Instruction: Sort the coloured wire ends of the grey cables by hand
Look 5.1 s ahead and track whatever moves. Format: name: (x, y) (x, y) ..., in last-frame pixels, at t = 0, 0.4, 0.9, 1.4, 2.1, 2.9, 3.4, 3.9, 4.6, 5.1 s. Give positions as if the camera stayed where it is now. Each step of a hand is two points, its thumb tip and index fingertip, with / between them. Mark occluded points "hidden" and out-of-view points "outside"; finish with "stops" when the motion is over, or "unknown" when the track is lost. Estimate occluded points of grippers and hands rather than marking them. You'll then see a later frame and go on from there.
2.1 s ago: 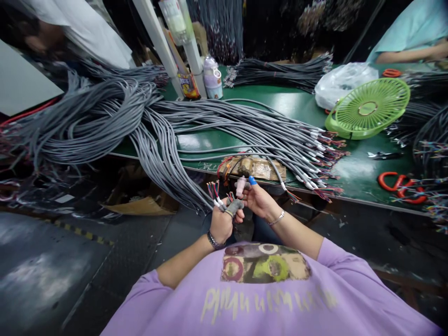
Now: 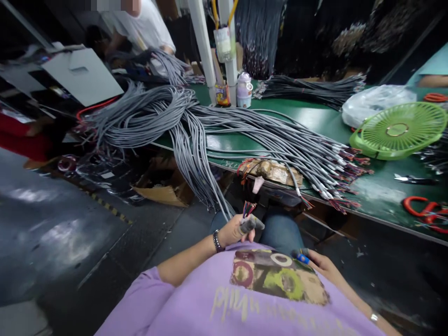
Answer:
bunch of grey cables with coloured wire ends: (223, 203) (232, 207) (231, 208) (224, 201) (220, 197) (220, 194) (223, 196) (223, 196) (220, 194) (221, 191)
left hand: (254, 223)/(262, 229) (261, 226)/(260, 238) (259, 226)/(254, 240) (250, 216)/(247, 219) (245, 211)/(245, 215) (248, 210)/(246, 213) (249, 213)/(245, 215) (252, 218)/(246, 221) (248, 208)/(244, 214) (249, 207)/(245, 212)
right hand: (298, 255)/(292, 256) (275, 234)/(267, 230) (254, 216)/(253, 215) (251, 211)/(251, 210) (246, 213)/(248, 215) (250, 217)/(254, 222) (248, 211)/(250, 210) (249, 212)/(248, 215) (249, 205)/(249, 206) (258, 200)/(260, 202)

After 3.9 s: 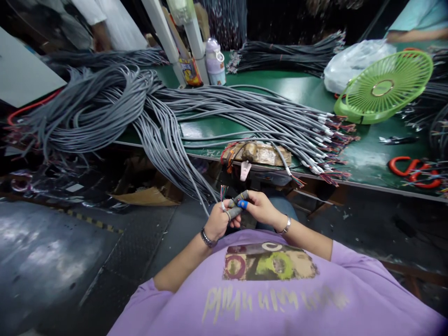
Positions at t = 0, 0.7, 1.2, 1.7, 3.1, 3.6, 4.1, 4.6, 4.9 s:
bunch of grey cables with coloured wire ends: (207, 190) (204, 188) (204, 186) (205, 182) stops
left hand: (243, 208)/(238, 212) (237, 199)/(234, 205) (238, 197)/(235, 203) (243, 192)/(238, 197) (241, 190)/(237, 195) (241, 185)/(239, 191) (242, 188)/(239, 195) (240, 187)/(237, 191) (241, 186)/(238, 191)
right hand: (239, 203)/(238, 205) (237, 195)/(238, 196) (247, 187)/(250, 190) (252, 165)/(246, 176) (248, 164)/(240, 172) (249, 158)/(240, 171) (254, 159)/(240, 170) (250, 164)/(242, 174) (248, 160)/(241, 171)

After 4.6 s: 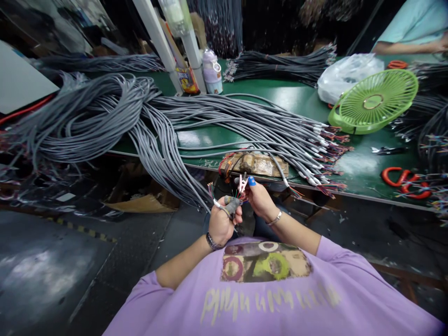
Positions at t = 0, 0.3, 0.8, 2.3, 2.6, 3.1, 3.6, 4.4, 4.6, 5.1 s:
left hand: (238, 200)/(236, 204) (240, 199)/(237, 203) (239, 201)/(237, 205) (239, 203)/(238, 208) (242, 206)/(241, 212) (244, 212)/(241, 217) (237, 201)/(236, 206) (242, 198)/(239, 202) stops
right hand: (248, 176)/(240, 186) (246, 171)/(239, 182) (254, 172)/(239, 184) (248, 189)/(246, 197) (241, 198)/(243, 201) (239, 203)/(241, 205) (246, 178)/(241, 188) (246, 170)/(237, 180) stops

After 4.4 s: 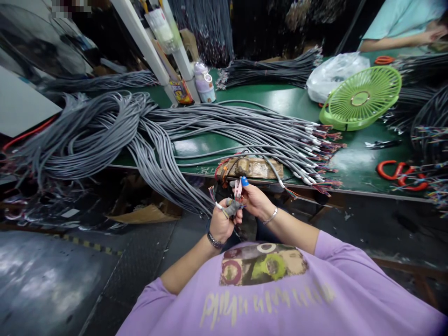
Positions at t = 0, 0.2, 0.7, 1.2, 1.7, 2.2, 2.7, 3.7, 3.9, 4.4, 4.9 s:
bunch of grey cables with coloured wire ends: (204, 199) (204, 198) (206, 197) (204, 199) (203, 202) (203, 202) (200, 199) (204, 197) (204, 200) (210, 206) (209, 205)
left hand: (238, 202)/(237, 207) (239, 204)/(237, 207) (236, 203)/(236, 206) (234, 208)/(234, 210) (234, 210)/(236, 210) (236, 212)/(236, 216) (230, 207)/(230, 209) (236, 205)/(237, 205) (235, 208)/(234, 210) (249, 219)/(244, 223) (242, 211)/(241, 216)
right hand: (241, 175)/(233, 185) (242, 175)/(234, 185) (244, 176)/(233, 186) (244, 181)/(234, 192) (241, 199)/(238, 202) (237, 206)/(237, 206) (244, 182)/(237, 192) (246, 175)/(233, 187) (250, 180)/(237, 195) (240, 215)/(242, 215) (243, 211)/(243, 209)

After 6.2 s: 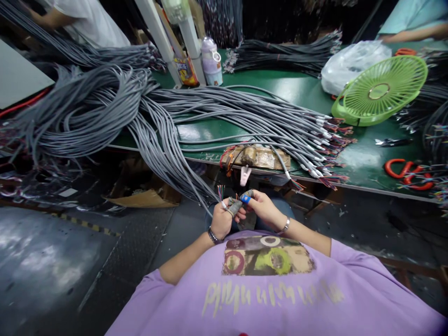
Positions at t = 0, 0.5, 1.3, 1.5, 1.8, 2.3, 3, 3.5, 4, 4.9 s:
left hand: (241, 202)/(241, 206) (237, 199)/(236, 204) (244, 190)/(244, 193) (243, 191)/(244, 192) (244, 191)/(245, 193) (244, 195)/(243, 200) (245, 189)/(242, 194) (240, 195)/(239, 199) (239, 189)/(238, 193) (241, 196)/(240, 200)
right hand: (241, 197)/(243, 200) (251, 187)/(253, 192) (250, 167)/(241, 179) (249, 165)/(241, 176) (250, 164)/(240, 175) (246, 170)/(240, 177) (246, 169)/(243, 179) (248, 168)/(242, 179) (249, 170)/(247, 180) (247, 189)/(244, 192)

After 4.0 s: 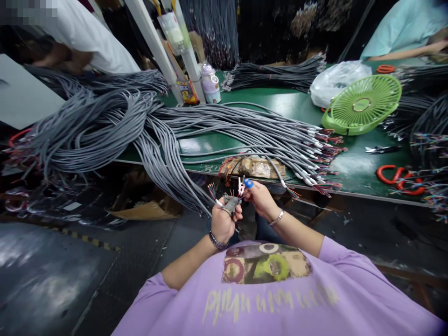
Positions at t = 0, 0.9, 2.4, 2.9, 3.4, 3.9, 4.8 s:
left hand: (237, 198)/(236, 202) (239, 205)/(239, 209) (240, 198)/(239, 201) (242, 205)/(240, 210) (243, 212)/(241, 217) (241, 208)/(238, 214) (239, 199)/(239, 203)
right hand: (246, 179)/(244, 189) (245, 198)/(242, 202) (244, 177)/(241, 187) (244, 204)/(244, 204) (243, 201)/(242, 205) (239, 205)/(241, 206) (248, 177)/(238, 186)

